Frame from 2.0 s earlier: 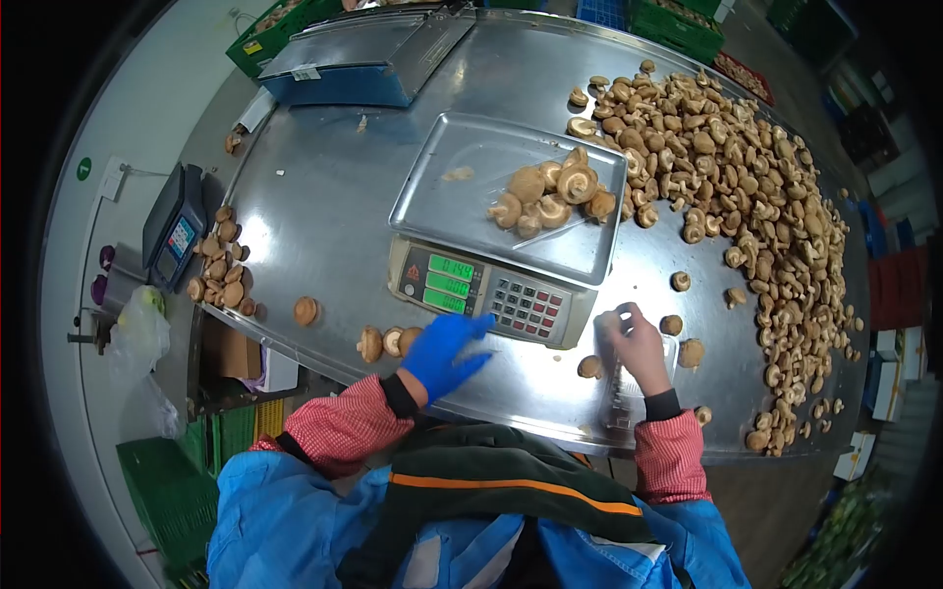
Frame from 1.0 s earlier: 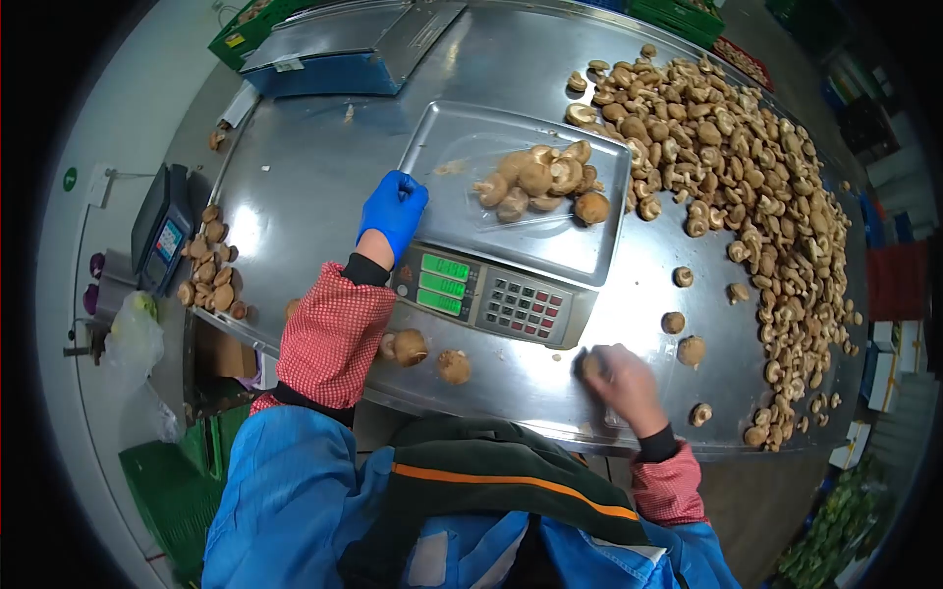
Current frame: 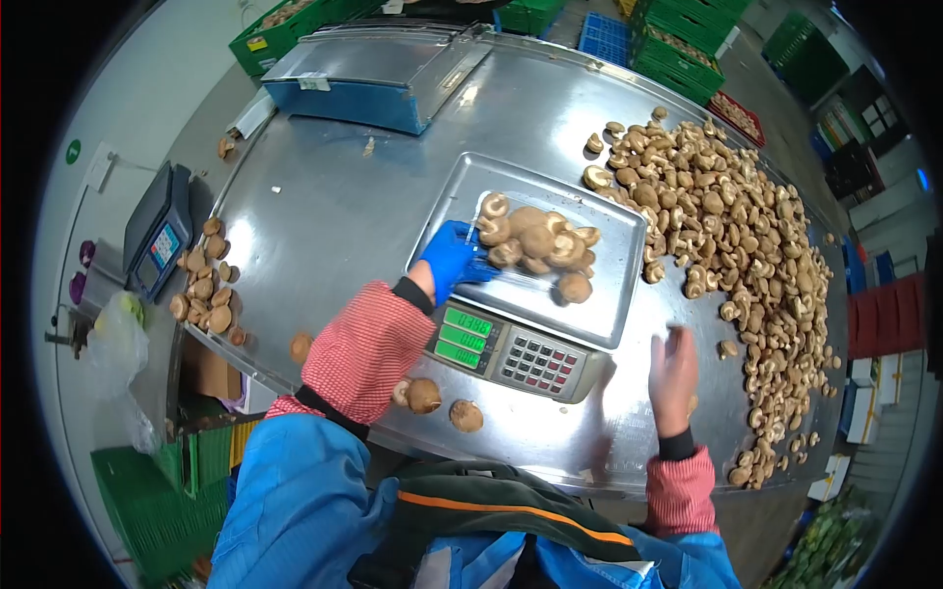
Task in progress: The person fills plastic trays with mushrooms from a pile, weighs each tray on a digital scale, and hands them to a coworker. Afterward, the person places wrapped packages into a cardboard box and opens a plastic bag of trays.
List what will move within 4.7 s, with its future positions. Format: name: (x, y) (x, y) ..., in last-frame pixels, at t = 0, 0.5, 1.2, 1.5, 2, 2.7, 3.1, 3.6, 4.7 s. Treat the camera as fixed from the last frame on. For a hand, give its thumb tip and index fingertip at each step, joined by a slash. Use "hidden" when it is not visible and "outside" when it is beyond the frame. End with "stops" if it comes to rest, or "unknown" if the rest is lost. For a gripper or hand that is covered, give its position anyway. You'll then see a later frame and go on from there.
clear plastic tray of mushrooms: (535, 240) (435, 91) (413, 49) (403, 31) stops
clear plastic tray of mushrooms: (635, 443) (627, 441) (648, 430) (696, 426) (748, 343) (725, 290) (739, 326) (729, 301) (684, 323)
left hand: (489, 245)/(485, 233) (399, 132)/(403, 121) (651, 344)/(642, 355) (687, 383)/(694, 381) (681, 267)/(645, 215) (688, 304)/(689, 237) (683, 302)/(691, 231) (715, 331)/(719, 267) (694, 300)/(682, 261)
right hand: (655, 343)/(671, 331) (615, 426)/(652, 407) (639, 407)/(647, 410) (693, 413)/(703, 398) (754, 374)/(759, 372) (737, 309)/(737, 304) (753, 349)/(759, 343) (737, 314)/(736, 308) (711, 345)/(693, 328)

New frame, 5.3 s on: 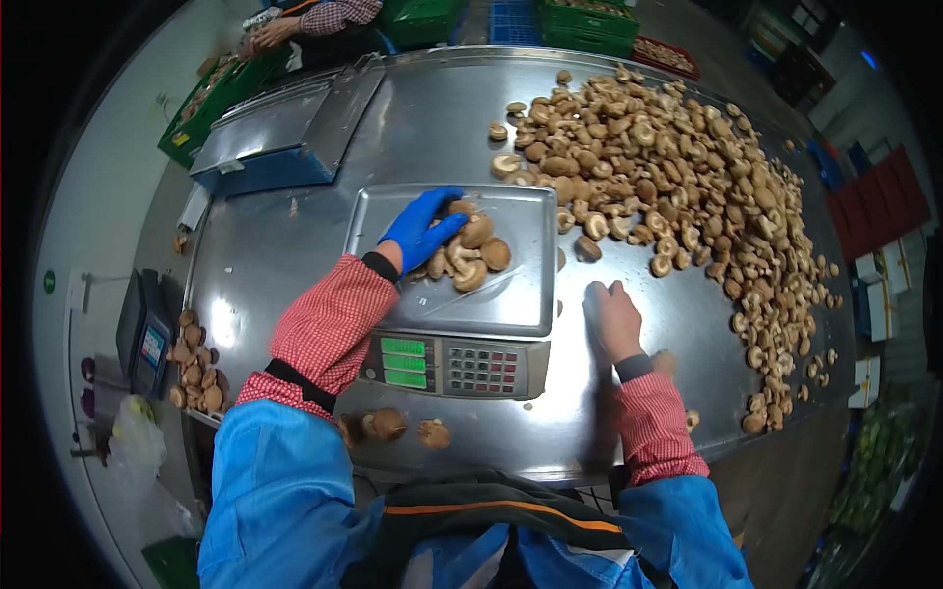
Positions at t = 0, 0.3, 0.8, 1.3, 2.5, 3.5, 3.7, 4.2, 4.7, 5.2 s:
clear plastic tray of mushrooms: (461, 250) (453, 254) (452, 259) (451, 259) (439, 256) (302, 118) (313, 114) (304, 115) stops
brown mushroom: hidden (547, 269) (577, 249) (577, 253) hidden hidden hidden hidden hidden hidden
brown mushroom: hidden hidden hidden (586, 275) (564, 253) hidden hidden hidden hidden hidden
left hand: (460, 222)/(456, 192) (443, 204)/(438, 190) (416, 298)/(405, 262) (357, 299)/(355, 287) (396, 288)/(391, 277) (285, 150)/(276, 144) (293, 146)/(283, 145) (286, 179)/(279, 169) (520, 471)/(527, 450) (616, 548)/(626, 530)
right hand: (588, 304)/(597, 288) (528, 275)/(557, 251) (572, 277)/(583, 258) (595, 259)/(590, 268) (546, 352)/(552, 354) (573, 366)/(572, 375) (569, 372)/(570, 380) (570, 398)/(579, 393) (673, 475)/(662, 487) unknown

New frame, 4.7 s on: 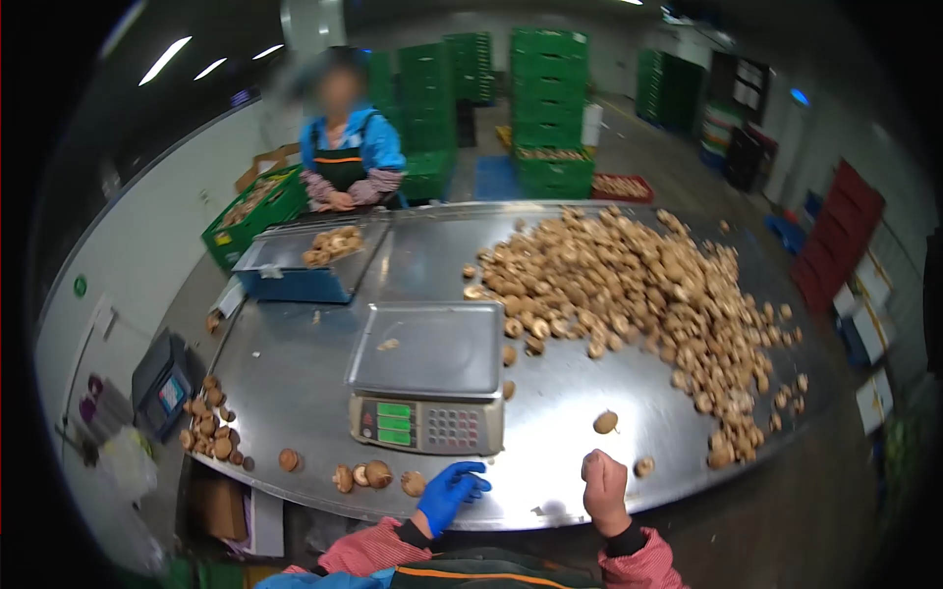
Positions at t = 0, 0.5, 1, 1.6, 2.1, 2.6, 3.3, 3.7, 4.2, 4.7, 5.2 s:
left hand: (472, 479)/(481, 469) (566, 547)/(577, 535) outside/(758, 582) unknown

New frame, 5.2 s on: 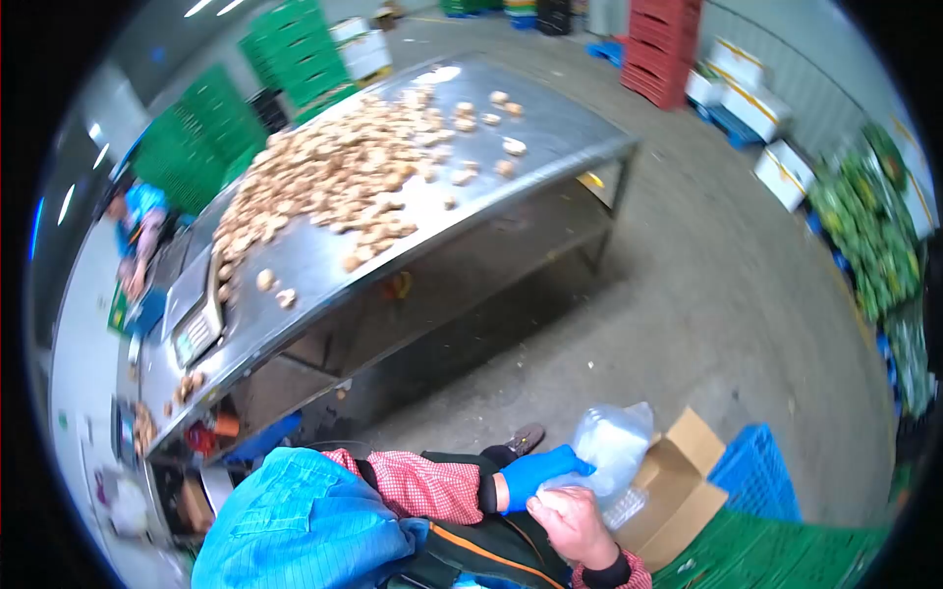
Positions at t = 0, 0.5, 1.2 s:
plastic bag of trays: (611, 449) (259, 401) (216, 328)
left hand: (567, 491)/(590, 467) (229, 378)/(239, 373) (154, 299)/(166, 309)
right hand: (529, 502)/(546, 515) (128, 476)/(137, 470) (256, 277)/(251, 291)

